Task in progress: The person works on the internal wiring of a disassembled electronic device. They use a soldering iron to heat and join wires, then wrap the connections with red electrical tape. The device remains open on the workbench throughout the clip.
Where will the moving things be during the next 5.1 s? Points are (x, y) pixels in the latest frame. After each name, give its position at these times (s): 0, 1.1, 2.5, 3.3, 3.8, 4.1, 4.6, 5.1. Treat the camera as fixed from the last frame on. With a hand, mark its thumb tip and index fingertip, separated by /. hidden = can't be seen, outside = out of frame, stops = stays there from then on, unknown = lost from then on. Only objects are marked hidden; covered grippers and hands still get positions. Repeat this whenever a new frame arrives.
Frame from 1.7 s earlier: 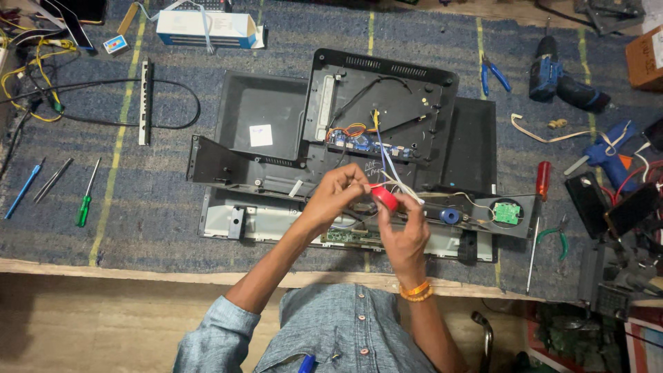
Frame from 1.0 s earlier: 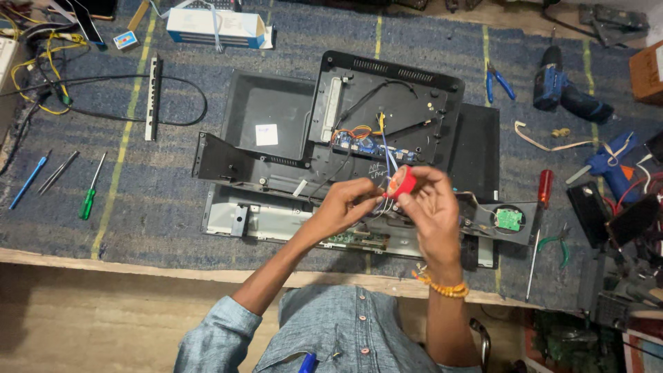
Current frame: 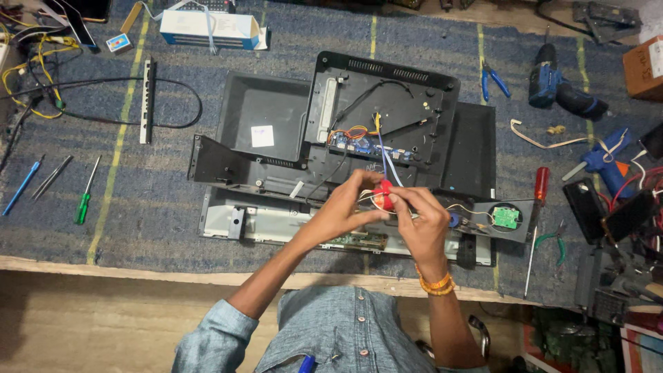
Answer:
red electrical tape roll: (382, 197) (383, 221) hidden (365, 179) (380, 202) (373, 217) (373, 219) (378, 179)
white spliced wires: (368, 199) (383, 200) (399, 198) (380, 201) (390, 210) (382, 206) (385, 205) (389, 205)
left hand: (385, 215)/(378, 180) (374, 217)/(386, 205) (370, 221)/(395, 219) (364, 180)/(369, 178) (372, 213)/(389, 191) (363, 217)/(388, 196) (367, 213)/(372, 202) (356, 180)/(362, 160)
right hand: (393, 196)/(393, 187) (390, 197)/(388, 195) (399, 217)/(396, 213) (375, 205)/(377, 197) (393, 202)/(395, 199) (391, 207)/(388, 208) (382, 203)/(380, 204) (391, 198)/(391, 197)

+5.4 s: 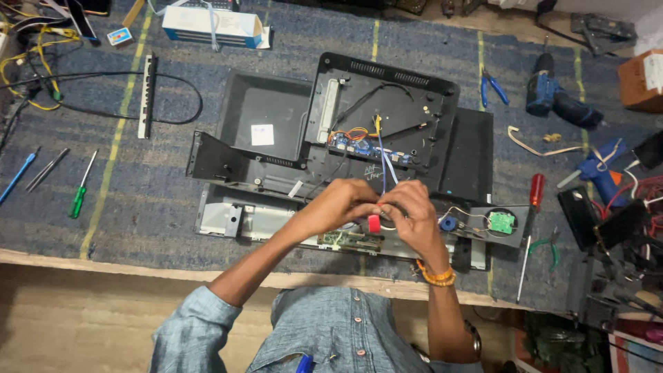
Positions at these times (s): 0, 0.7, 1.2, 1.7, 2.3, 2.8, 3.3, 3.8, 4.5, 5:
red electrical tape roll: (374, 223) (383, 214) (379, 214) (395, 206) (506, 208) (538, 233) stops
white spliced wires: (381, 208) (388, 192) (377, 180) (398, 174) (398, 154) (390, 168) (379, 200) (379, 201) (388, 193) (403, 189)
left hand: (377, 213)/(377, 204) (370, 199)/(370, 203) (369, 199)/(366, 201) (388, 193)/(387, 192) (382, 172)/(384, 170) (365, 177)/(374, 176) (372, 192)/(381, 188) (375, 195)/(379, 204) (368, 186)/(376, 180) (377, 194)/(383, 187)
right hand: (380, 208)/(384, 202) (377, 218)/(383, 206) (373, 229)/(383, 221) (384, 210)/(398, 188) (512, 212)/(513, 195) (565, 202)/(596, 208) (387, 199)/(384, 188) (386, 206)/(384, 194) (406, 202)/(407, 195) (431, 199)/(432, 189)

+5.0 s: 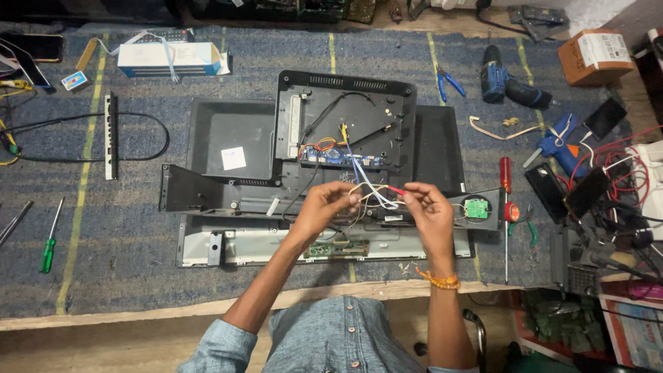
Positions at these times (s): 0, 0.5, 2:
white spliced wires: (379, 191) (376, 213) (373, 204)
left hand: (355, 199)/(360, 192) (365, 205)/(363, 197) (351, 233)/(344, 228)
right hand: (408, 196)/(407, 187) (379, 217)/(380, 205) (375, 161)/(377, 156)

